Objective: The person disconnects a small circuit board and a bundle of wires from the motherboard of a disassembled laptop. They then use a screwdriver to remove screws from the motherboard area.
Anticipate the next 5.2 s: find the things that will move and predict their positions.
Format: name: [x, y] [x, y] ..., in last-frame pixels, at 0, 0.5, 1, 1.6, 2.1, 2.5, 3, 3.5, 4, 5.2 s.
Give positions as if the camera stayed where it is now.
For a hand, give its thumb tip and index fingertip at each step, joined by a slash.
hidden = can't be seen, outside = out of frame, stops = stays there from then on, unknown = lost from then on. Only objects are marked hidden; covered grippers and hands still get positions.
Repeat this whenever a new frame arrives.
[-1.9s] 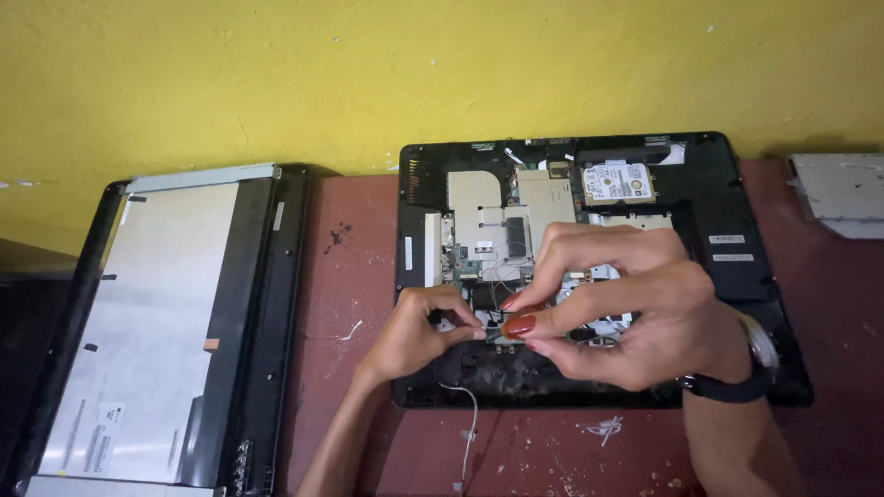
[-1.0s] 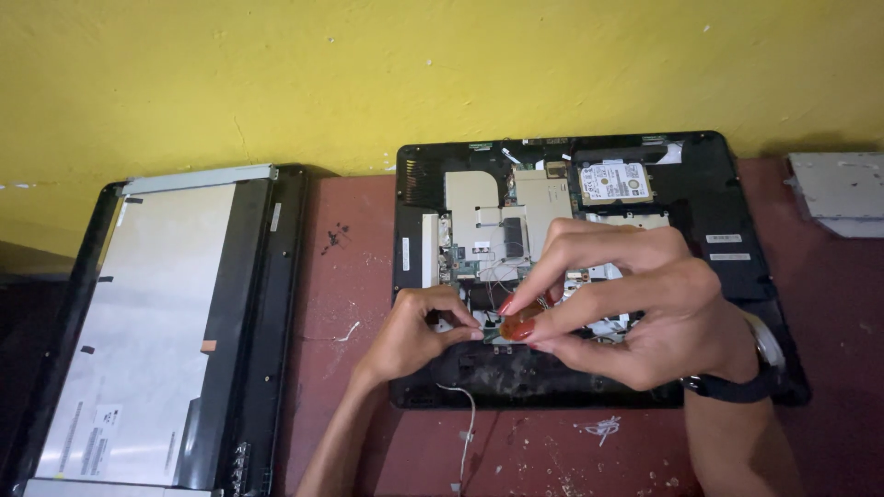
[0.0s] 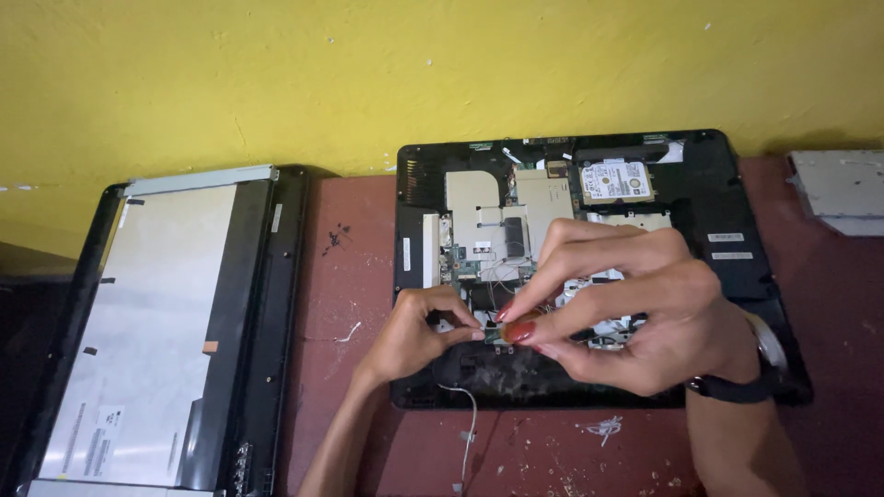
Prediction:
right hand: [528, 343]/[530, 344] [535, 367]/[533, 344] [527, 342]/[518, 334] [523, 346]/[520, 336] [533, 363]/[537, 352] [534, 376]/[546, 359] [526, 340]/[514, 323] [526, 381]/[537, 356] [538, 340]/[537, 345] [525, 364]/[541, 355]

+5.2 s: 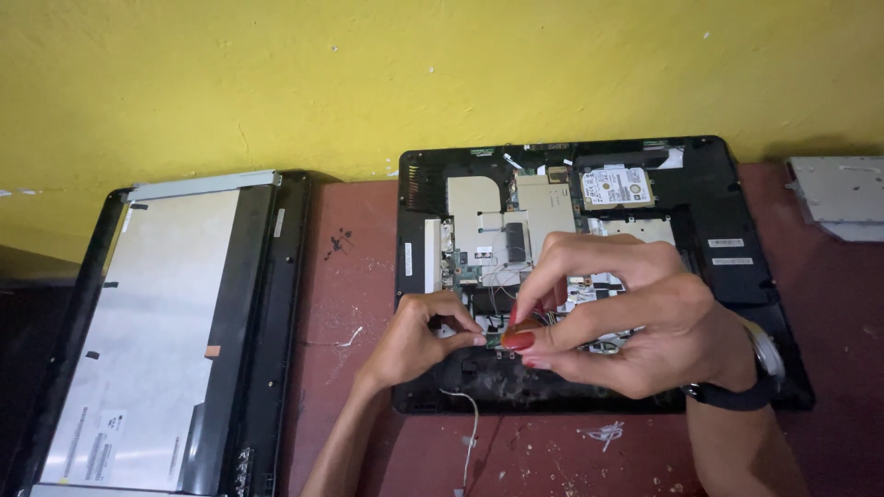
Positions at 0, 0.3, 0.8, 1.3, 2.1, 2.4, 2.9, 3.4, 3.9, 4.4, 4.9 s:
amber-handled screwdriver: [515, 334] [517, 332] [516, 324] [514, 323] [511, 314] [512, 313] [512, 315] stops
right hand: [527, 365]/[543, 357] [531, 359]/[542, 363] [517, 354]/[530, 350] [527, 344]/[529, 350] [506, 298]/[509, 290] [513, 297]/[522, 295] [499, 319]/[516, 303] [515, 313]/[527, 312] [519, 305]/[517, 283] [528, 317]/[519, 303] [501, 319]/[526, 314]

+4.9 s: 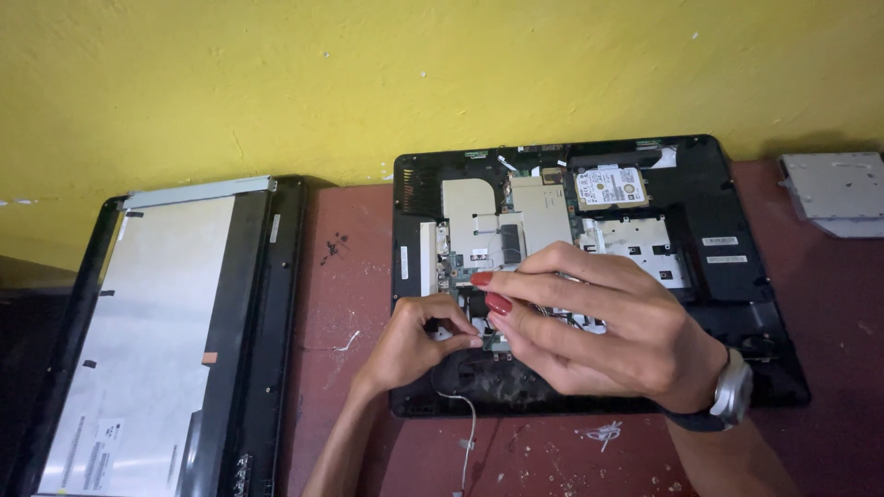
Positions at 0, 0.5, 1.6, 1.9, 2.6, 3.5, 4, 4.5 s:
right hand: [489, 319]/[514, 314] [506, 332]/[498, 312] [499, 315]/[509, 303] [502, 324]/[511, 314] [492, 317]/[499, 312] [495, 317]/[506, 309] [475, 359]/[508, 320] [489, 330]/[495, 320]

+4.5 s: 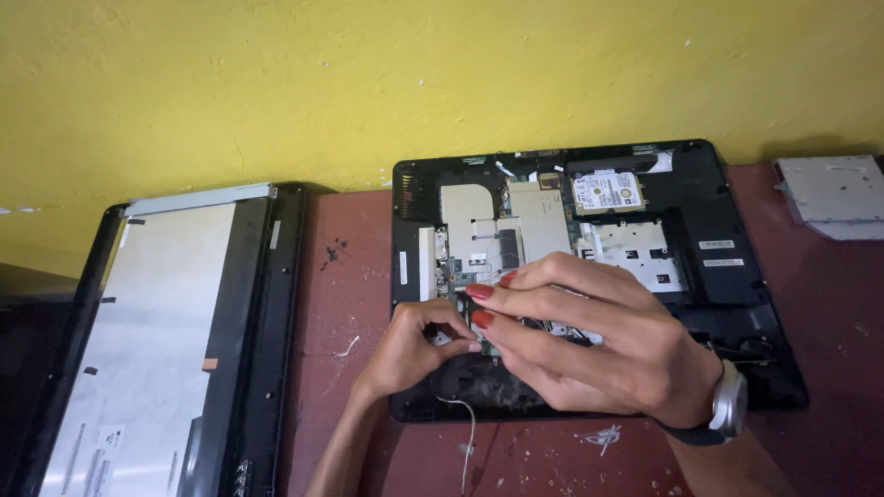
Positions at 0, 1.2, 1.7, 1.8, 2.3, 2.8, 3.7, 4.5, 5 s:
right hand: [482, 332]/[488, 322] [499, 332]/[485, 314] [472, 361]/[479, 325] [470, 339]/[479, 319] [485, 339]/[482, 317] [479, 336]/[480, 316] [478, 326]/[492, 319] [470, 343]/[491, 327] [491, 339]/[493, 329]

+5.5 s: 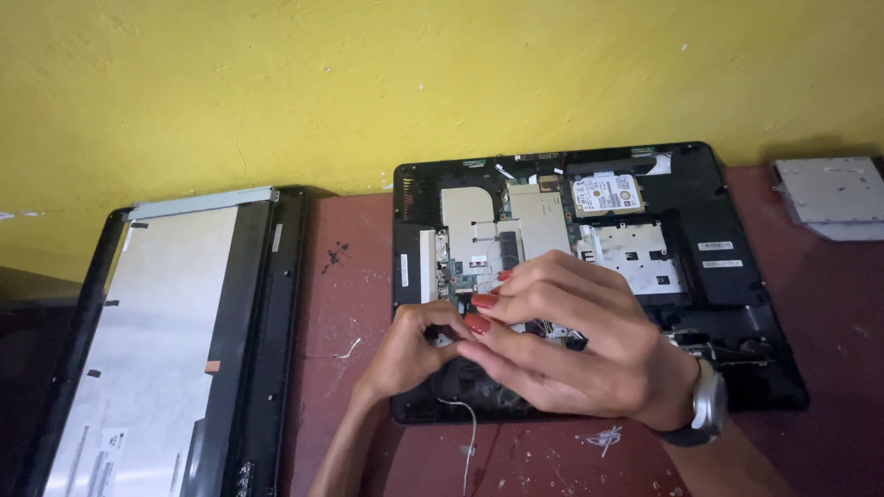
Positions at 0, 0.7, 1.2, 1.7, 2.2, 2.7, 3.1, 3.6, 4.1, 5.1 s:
right hand: [458, 346]/[484, 328] [480, 337]/[471, 322] [461, 363]/[482, 326] [468, 349]/[481, 329] [473, 341]/[494, 332] [492, 341]/[482, 324] [480, 335]/[486, 322] [500, 326]/[487, 321] [468, 341]/[481, 328] [471, 355]/[471, 319]

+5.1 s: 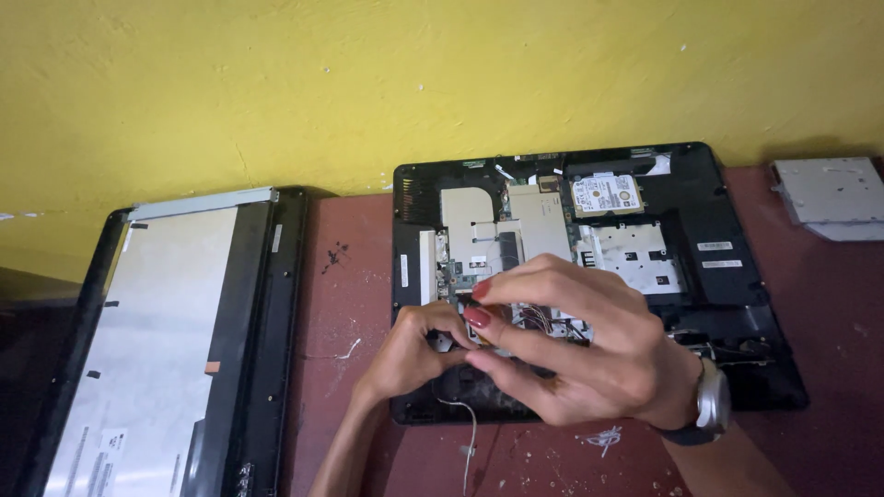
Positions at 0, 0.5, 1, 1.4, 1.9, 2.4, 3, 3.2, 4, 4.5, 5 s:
amber-handled screwdriver: [481, 331] [483, 327] [484, 327] [484, 325] [476, 329] [490, 311] [532, 285] [578, 223] [638, 298] [592, 268] [795, 267]
left hand: [486, 353]/[473, 352] [485, 356]/[473, 352] [484, 350]/[470, 352] [484, 358]/[471, 358] [483, 367]/[452, 358] [485, 364]/[457, 355] [461, 336]/[456, 341] [390, 296]/[384, 306] [377, 285]/[361, 285] [381, 288]/[368, 286] [380, 291]/[373, 297]
right hand: [471, 353]/[471, 317] [484, 330]/[486, 325] [464, 342]/[495, 327] [474, 333]/[496, 328] [488, 328]/[480, 320] [488, 311]/[484, 298] [561, 286]/[570, 273] [637, 207]/[669, 201] [615, 359]/[613, 315] [589, 287]/[599, 281] [790, 270]/[809, 277]

